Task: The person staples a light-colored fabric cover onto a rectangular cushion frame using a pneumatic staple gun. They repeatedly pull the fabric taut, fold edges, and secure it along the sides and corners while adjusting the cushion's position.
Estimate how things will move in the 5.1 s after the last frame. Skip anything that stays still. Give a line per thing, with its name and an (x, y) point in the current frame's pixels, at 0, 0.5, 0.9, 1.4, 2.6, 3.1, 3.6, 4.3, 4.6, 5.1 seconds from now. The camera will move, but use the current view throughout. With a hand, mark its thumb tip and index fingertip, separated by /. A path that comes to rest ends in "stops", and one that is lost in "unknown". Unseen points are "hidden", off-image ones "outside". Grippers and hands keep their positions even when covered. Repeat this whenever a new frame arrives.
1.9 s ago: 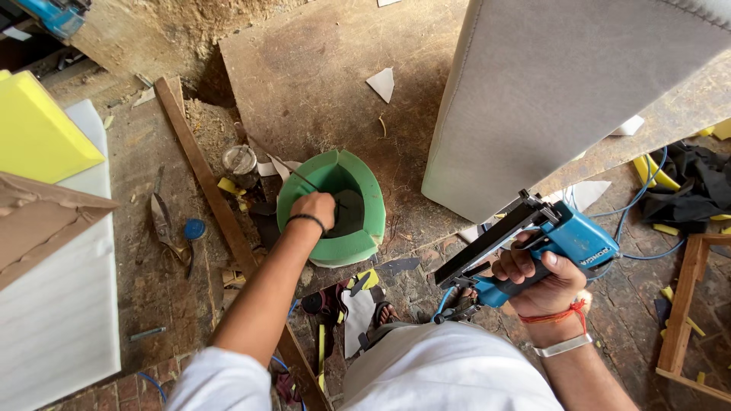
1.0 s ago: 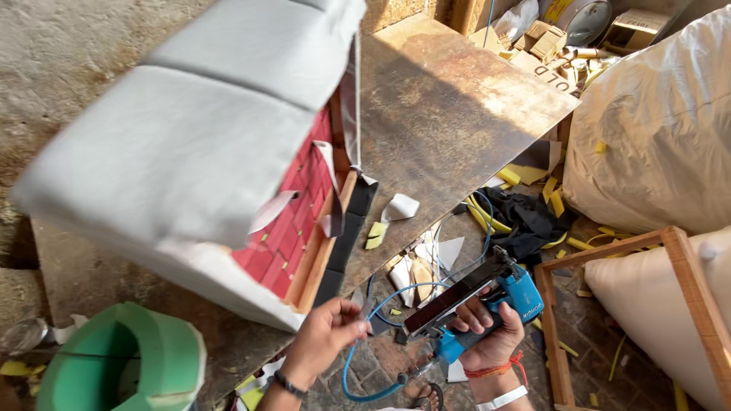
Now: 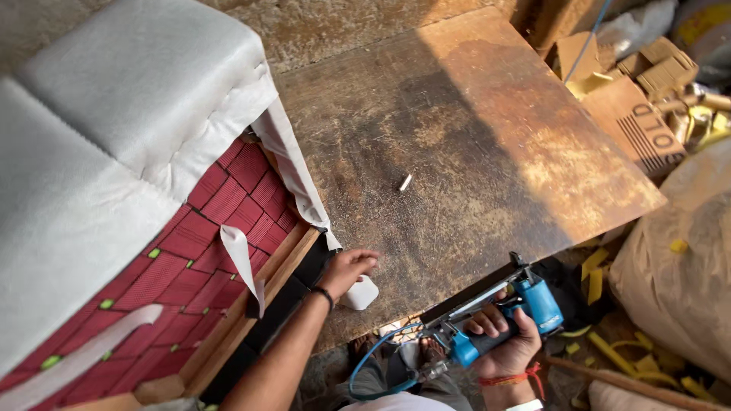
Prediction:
blue pneumatic staple gun: (503, 311) (390, 221) (374, 218) (350, 216) (350, 216) (350, 216) (350, 216) (370, 215) (348, 224) (82, 266)
light grey upholstered cushion frame: (154, 217) (154, 217) (154, 217) (140, 212) (100, 188) (98, 183) (113, 180) (110, 193) (110, 189) (108, 182)
left hand: (371, 262)/(377, 257) (276, 374)/(278, 362) outside outside outside outside (9, 291)/outside outside outside outside
right hand: (520, 312)/(500, 297) (384, 210)/(380, 217) (354, 204)/(364, 192) (71, 271)/outside outside outside (10, 250)/(39, 298) (371, 232)/(396, 206) (343, 225)/(347, 223) (157, 283)/(150, 261)

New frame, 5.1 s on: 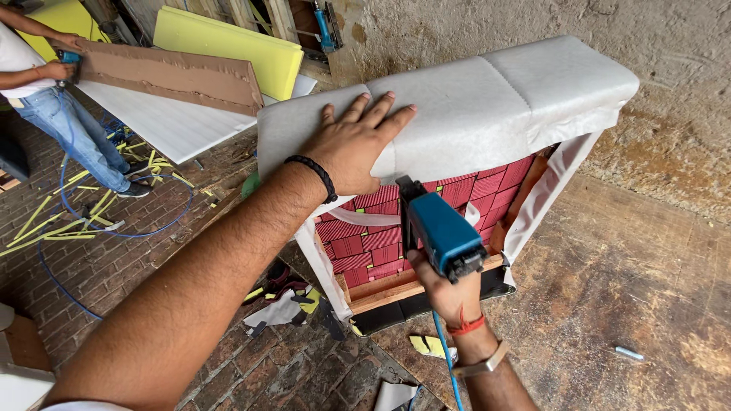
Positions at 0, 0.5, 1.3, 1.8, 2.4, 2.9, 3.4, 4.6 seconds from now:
blue pneumatic staple gun: (436, 232) (509, 238) (560, 194) (512, 209) (474, 250) (488, 327) (444, 335) (444, 335)
light grey upholstered cushion frame: (432, 177) (431, 182) (429, 184) (430, 186) (431, 181) (417, 171) (397, 174) (399, 174)
left hand: (375, 186)/(411, 106) (407, 181)/(408, 108) (467, 162)/(509, 106) (472, 131)/(501, 108) (479, 109)/(500, 96) (280, 197)/(297, 153) (307, 184)/(315, 162) (327, 190)/(310, 148)
right hand: (411, 255)/(420, 241) (469, 258)/(476, 254) (523, 218)/(525, 193) (476, 232)/(489, 203) (462, 275)/(463, 266) (474, 330)/(485, 314) (324, 193)/(287, 218) (330, 238)/(326, 239)

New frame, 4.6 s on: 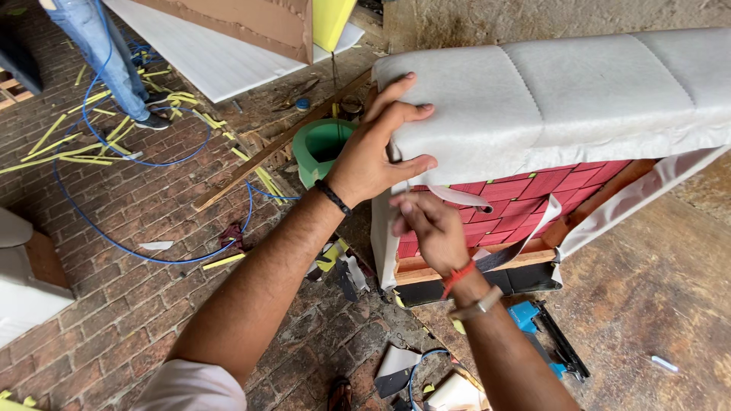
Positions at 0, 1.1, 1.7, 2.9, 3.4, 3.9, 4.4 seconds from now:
blue pneumatic staple gun: (545, 338) (455, 268) (436, 222) (558, 233) (510, 232) (469, 235) (474, 275)
light grey upholstered cushion frame: (531, 160) (453, 168) (528, 158) (559, 172) (565, 171) (561, 176) (550, 173)
left hand: (434, 164)/(429, 113) (427, 147)/(426, 94) (420, 168)/(422, 114) (485, 163)/(502, 92) (473, 129)/(490, 91) (457, 112)/(488, 95) (458, 112)/(483, 100)
right hand: (409, 212)/(402, 212) (441, 285)/(451, 256) (416, 243)/(427, 248) (513, 250)/(531, 229) (478, 250)/(489, 227) (445, 259)/(457, 258) (456, 297)/(468, 293)

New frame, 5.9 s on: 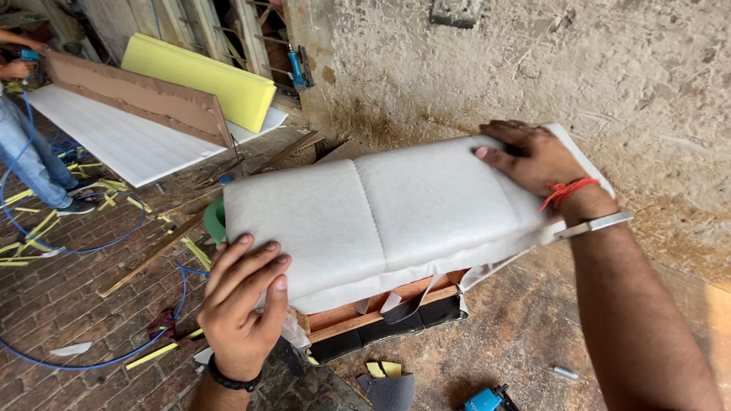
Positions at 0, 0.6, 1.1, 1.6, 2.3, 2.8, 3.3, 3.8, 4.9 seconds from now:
light grey upholstered cushion frame: (394, 234) (412, 191) (383, 180) (376, 198) (358, 329) (351, 322) (344, 328) stops
left hand: (282, 270)/(284, 258) (277, 182)/(286, 171) (248, 153)/(258, 139) (228, 179)/(237, 164) (172, 369)/(193, 359) (203, 340)/(224, 345) (252, 326)/(253, 299) (319, 324)/(331, 301) (322, 312)/(330, 289)
right hand: (484, 158)/(490, 136) (543, 150)/(551, 141) (519, 137)/(547, 129) (523, 157)/(546, 155) outside outside (304, 409)/(358, 395) (316, 366)/(360, 337) (338, 346)/(370, 323)

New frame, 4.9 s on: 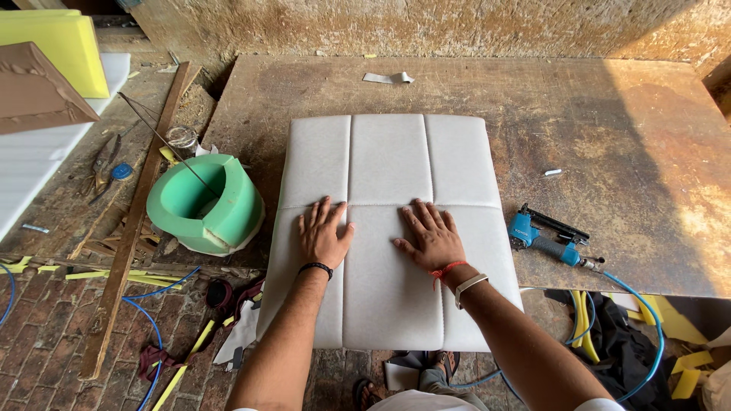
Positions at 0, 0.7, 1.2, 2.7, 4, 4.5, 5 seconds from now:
left hand: (352, 225)/(344, 202) (359, 243)/(343, 215) (385, 248)/(366, 213) (384, 131)/(379, 116) (438, 246)/(421, 215) (434, 248)/(425, 224) (408, 238)/(405, 225)
right hand: (395, 240)/(405, 207) (409, 263)/(420, 229) (400, 258)/(418, 221) (388, 135)/(394, 118) (414, 197)/(416, 166) (426, 219)/(423, 193) (408, 176)/(397, 144)

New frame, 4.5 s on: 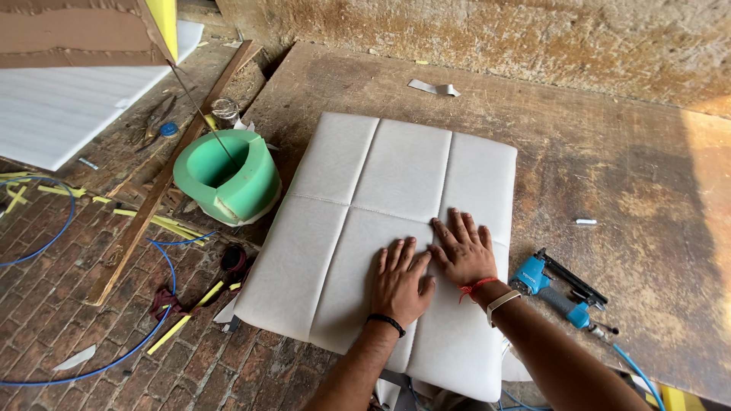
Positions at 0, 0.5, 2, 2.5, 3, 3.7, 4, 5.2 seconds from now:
light grey upholstered cushion frame: (388, 240) (391, 228) (375, 229) (482, 141) (660, 157) (414, 107) (438, 72) (433, 102)
left hand: (430, 278)/(428, 251) (407, 261)/(407, 247) (316, 349)/(313, 368) unknown
right hand: (432, 246)/(436, 219) (425, 197)/(423, 162) (440, 128)/(434, 158) (643, 63)/(599, 91) outside outside outside (594, 101)/(633, 71)

